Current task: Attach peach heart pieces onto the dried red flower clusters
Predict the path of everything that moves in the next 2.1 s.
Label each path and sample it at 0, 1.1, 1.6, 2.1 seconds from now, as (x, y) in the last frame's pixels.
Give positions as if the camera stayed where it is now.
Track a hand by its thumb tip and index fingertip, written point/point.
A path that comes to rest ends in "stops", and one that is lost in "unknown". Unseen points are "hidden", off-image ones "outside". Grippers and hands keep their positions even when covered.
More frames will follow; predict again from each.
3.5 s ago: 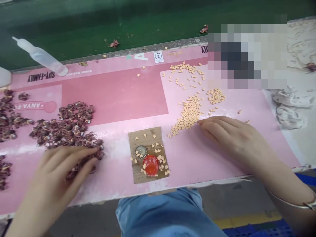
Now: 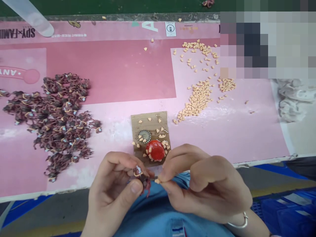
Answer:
dried red flower cluster: (142, 178) hidden outside outside
pile of peach heart pieces: (198, 98) (198, 98) (198, 96) (198, 112)
right hand: (159, 176)/(198, 208) (185, 144)/(177, 128) (182, 138)/(183, 103) (198, 79)/(198, 48)

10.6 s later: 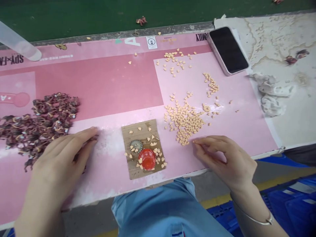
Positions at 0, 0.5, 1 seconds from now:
dried red flower cluster: (92, 139) (99, 150) (108, 163)
peach heart piece: (193, 142) (161, 144) (161, 144)
left hand: (89, 142)/(95, 132) (100, 158)/(101, 156) (107, 165)/(99, 161)
right hand: (196, 142)/(203, 154) (165, 144)/(172, 153) (165, 144)/(171, 158)

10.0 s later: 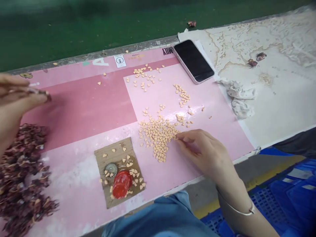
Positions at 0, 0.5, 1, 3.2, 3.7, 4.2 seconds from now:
dried red flower cluster: hidden (54, 54) (118, 49) stops
dried red flower cluster: hidden hidden hidden outside (55, 112) (40, 60)
right hand: (182, 140)/(179, 142) (185, 146)/(180, 148) (182, 149)/(184, 156) unknown

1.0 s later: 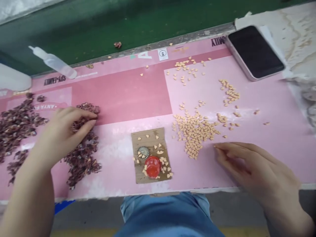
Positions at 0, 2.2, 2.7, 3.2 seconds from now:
dried red flower cluster: hidden (134, 196) (108, 93) (98, 51)
left hand: (95, 118)/(96, 117) (130, 191)/(123, 194) unknown

